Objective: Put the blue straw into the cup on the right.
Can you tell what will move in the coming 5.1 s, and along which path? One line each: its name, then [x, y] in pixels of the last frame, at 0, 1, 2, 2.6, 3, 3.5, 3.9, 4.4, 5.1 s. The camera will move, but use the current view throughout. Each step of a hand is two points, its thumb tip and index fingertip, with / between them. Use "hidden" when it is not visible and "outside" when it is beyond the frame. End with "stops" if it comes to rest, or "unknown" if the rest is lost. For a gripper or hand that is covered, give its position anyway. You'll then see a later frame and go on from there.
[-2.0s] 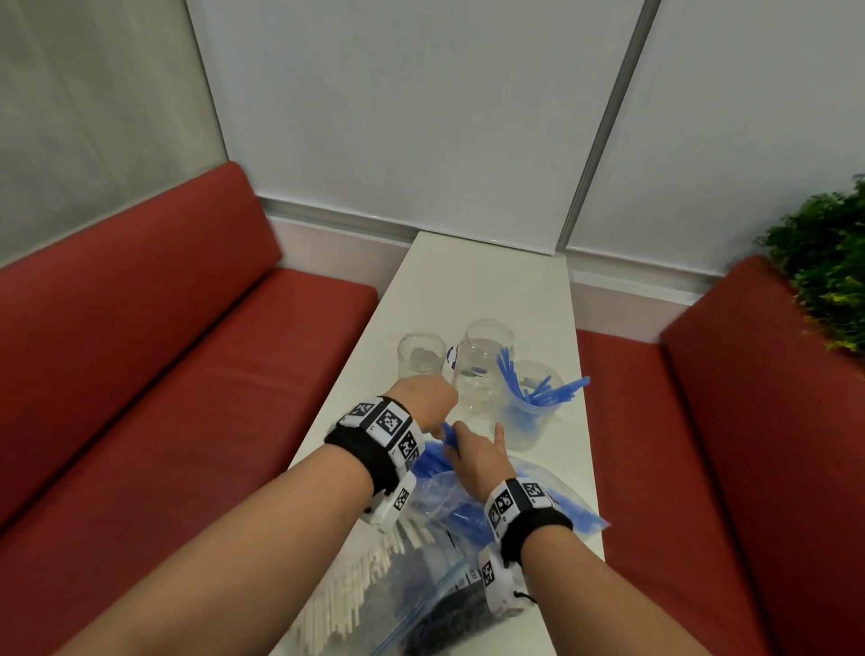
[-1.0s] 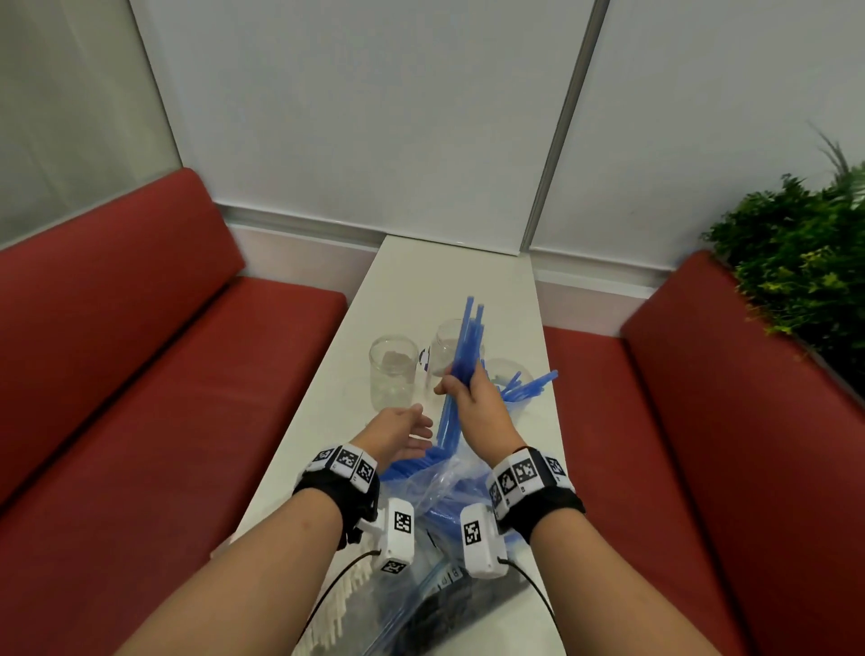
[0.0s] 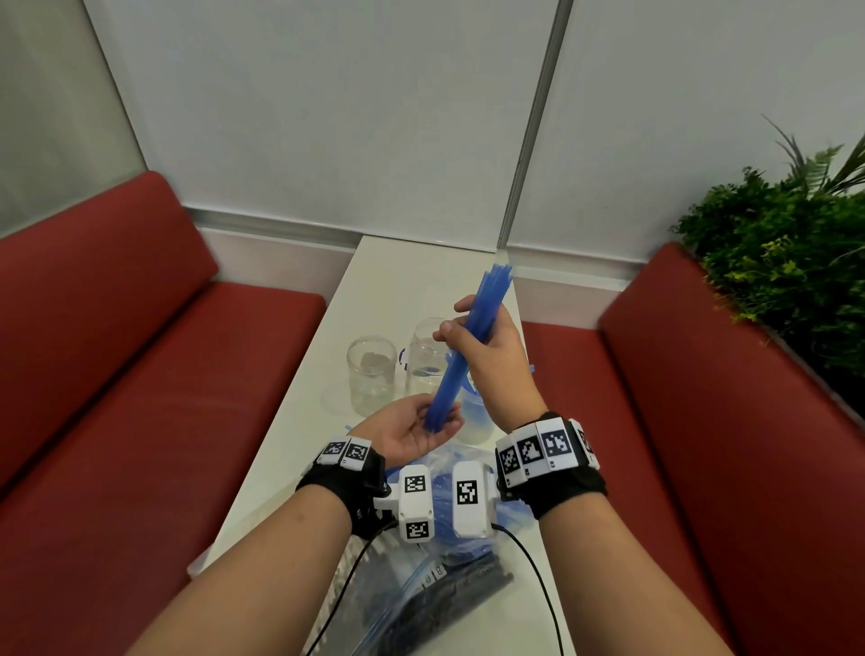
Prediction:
bunch of blue straws: hidden hidden hidden hidden [394, 445] [403, 419] [417, 386] [486, 318] [483, 333]
left hand: [442, 400]/[458, 411] [436, 373]/[439, 386] [406, 463]/[415, 449] [400, 455]/[402, 455] [387, 442]/[389, 449] [413, 383]/[407, 390] [469, 281]/[439, 315] [422, 336]/[445, 363] [453, 397]/[457, 408]
right hand: [448, 323]/[459, 310] [462, 325]/[472, 338] [473, 349]/[488, 336] [471, 366]/[492, 343] [417, 445]/[409, 414] [393, 430]/[390, 436] [396, 382]/[399, 389] [466, 317]/[468, 310] [445, 298]/[464, 326]

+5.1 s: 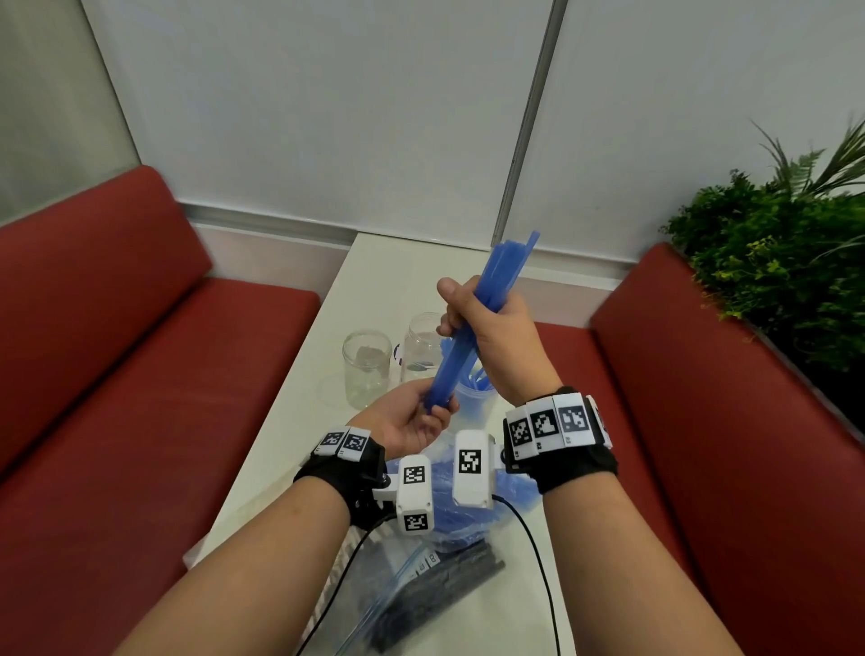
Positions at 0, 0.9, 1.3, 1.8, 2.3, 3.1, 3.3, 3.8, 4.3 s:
bunch of blue straws: [477, 322] [451, 354] [517, 309] [483, 358] hidden hidden hidden hidden hidden
bunch of blue straws: hidden hidden hidden hidden hidden [402, 395] [420, 375] [511, 282] [538, 316]
left hand: [448, 386]/[452, 396] [413, 381]/[418, 395] [401, 425]/[408, 428] [408, 451]/[412, 455] [402, 441]/[402, 434] [385, 366]/[396, 359] [387, 305]/[405, 281] [474, 357]/[497, 371] [488, 367]/[501, 387]
right hand: [441, 285]/[459, 312] [443, 333]/[446, 341] [515, 295]/[513, 297] [478, 330]/[487, 322] [460, 348]/[477, 326] [393, 409]/[389, 416] [408, 373]/[403, 386] [486, 277]/[484, 282] [505, 274]/[525, 312]

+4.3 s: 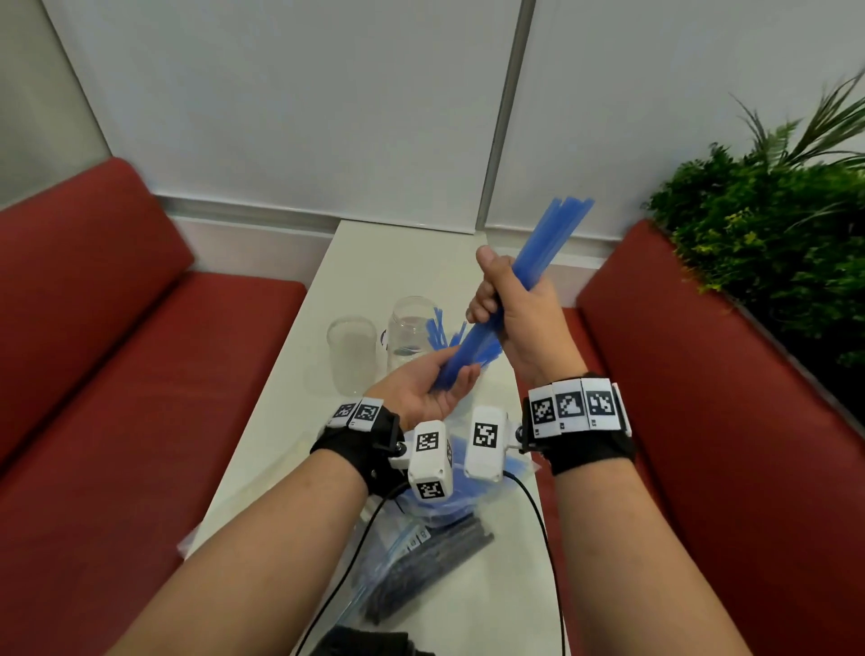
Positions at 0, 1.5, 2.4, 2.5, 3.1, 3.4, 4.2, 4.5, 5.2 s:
bunch of blue straws: [512, 292] [472, 250] hidden hidden hidden hidden hidden hidden hidden
bunch of blue straws: hidden hidden hidden hidden [393, 416] [409, 389] [470, 277] [473, 270] [465, 299]
left hand: [467, 346]/[480, 365] [393, 342]/[405, 347] [397, 427]/[398, 433] [394, 427]/[396, 432] [379, 401]/[376, 401] [384, 369]/[377, 366] [406, 303]/[435, 341] [440, 341]/[465, 352] [442, 369]/[439, 378]
right hand: [476, 251]/[498, 288] [463, 238]/[467, 241] [445, 329]/[457, 316] [454, 319]/[461, 304] [386, 428]/[382, 406] [374, 409]/[377, 414] [438, 239]/[450, 266] [435, 253]/[449, 279] [434, 248]/[475, 280]

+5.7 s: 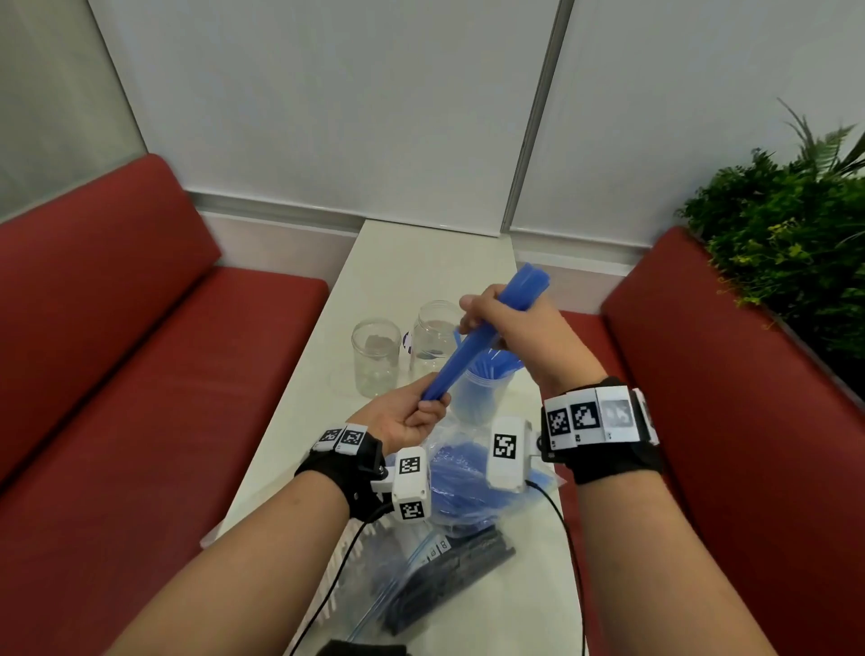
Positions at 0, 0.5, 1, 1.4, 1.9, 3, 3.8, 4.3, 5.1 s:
bunch of blue straws: [484, 334] [509, 335] [501, 342] hidden hidden hidden hidden hidden hidden
bunch of blue straws: hidden hidden hidden hidden hidden [441, 369] [541, 269] [507, 293] [498, 317]
left hand: [445, 376]/[446, 394] [419, 402]/[424, 413] [422, 448]/[427, 444] [418, 442]/[419, 437] [412, 430]/[414, 432] [521, 306]/[473, 316] [455, 298]/[487, 347] [473, 354]/[481, 368] [454, 356]/[453, 367]
right hand: [467, 302]/[479, 323] [505, 319]/[504, 324] [499, 332]/[503, 336] [489, 315]/[502, 297] [494, 338]/[501, 309] [417, 388]/[428, 401] [495, 258]/[516, 290] [476, 259]/[495, 279] [481, 279]/[490, 306]

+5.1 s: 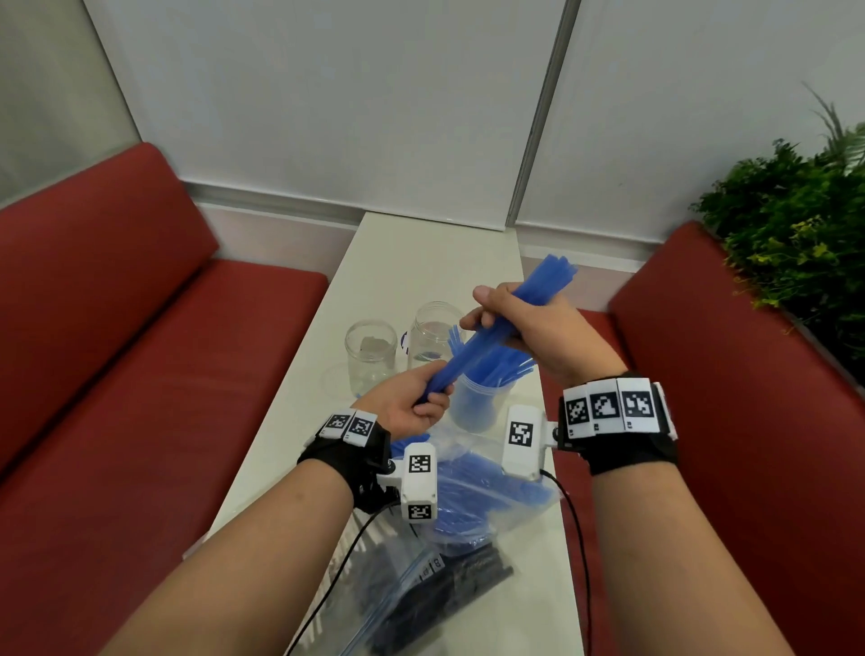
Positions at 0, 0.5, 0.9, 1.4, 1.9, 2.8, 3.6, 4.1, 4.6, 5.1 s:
bunch of blue straws: [497, 329] [522, 317] [514, 332] [498, 349] hidden hidden hidden hidden hidden hidden
single blue straw: hidden hidden hidden hidden [450, 419] [443, 420] [434, 419] [426, 339] [437, 364] hidden
bunch of blue straws: hidden hidden hidden hidden hidden [388, 442] [372, 434] [336, 417] [409, 341] [454, 263]
left hand: [450, 367]/[449, 379] [418, 396]/[422, 404] [419, 451]/[424, 449] [409, 445]/[413, 451] [431, 456]/[433, 457] [412, 453]/[411, 460] [394, 440]/[405, 436] [357, 418]/[354, 417] [446, 335]/[423, 359] [467, 280]/[467, 314]
right hand: [477, 289]/[487, 319] [513, 299]/[512, 312] [505, 320]/[505, 329] [501, 319]/[506, 329] [495, 322]/[502, 309] [448, 419]/[444, 415] [436, 422]/[441, 420] [438, 352]/[432, 344] [441, 362]/[437, 354] [472, 361]/[439, 381]

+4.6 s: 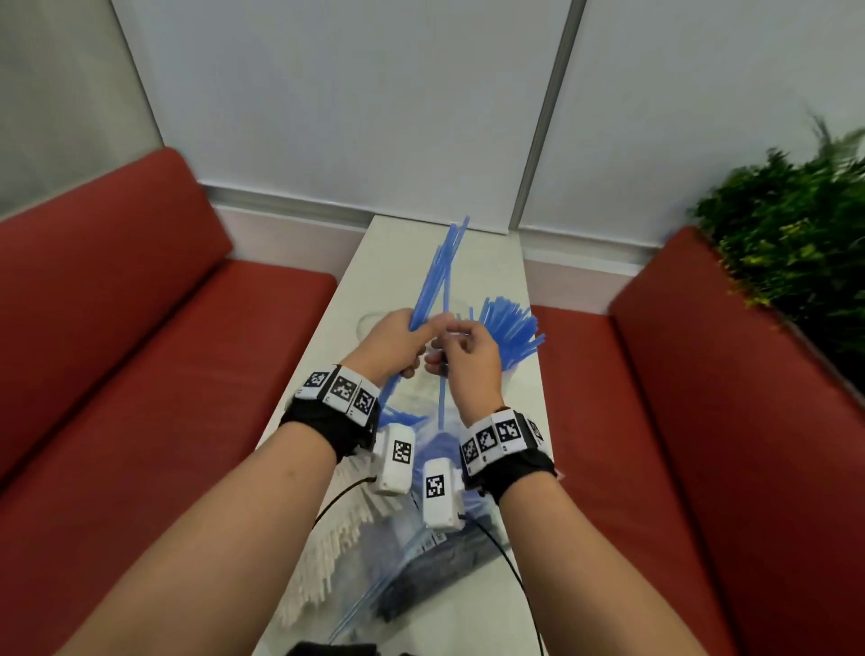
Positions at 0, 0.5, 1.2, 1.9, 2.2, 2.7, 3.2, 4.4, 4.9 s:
bunch of blue straws: [419, 318] [461, 244] [495, 262] [506, 314] [499, 316] [490, 308] [495, 301] hidden hidden
left hand: [453, 312]/[432, 335] [472, 260]/[472, 291] [502, 315]/[492, 334] [460, 347]/[470, 359] [462, 356]/[469, 370] [453, 350]/[455, 365] [415, 348]/[427, 363] [414, 427]/[420, 431] [412, 415]/[408, 419]
right hand: [448, 339]/[444, 332] [475, 338]/[445, 356] [523, 288]/[481, 304] [516, 243]/[530, 251] [522, 215]/[531, 234] [491, 240]/[488, 248] [500, 280]/[500, 290] [470, 332]/[491, 310] [454, 369]/[440, 337]

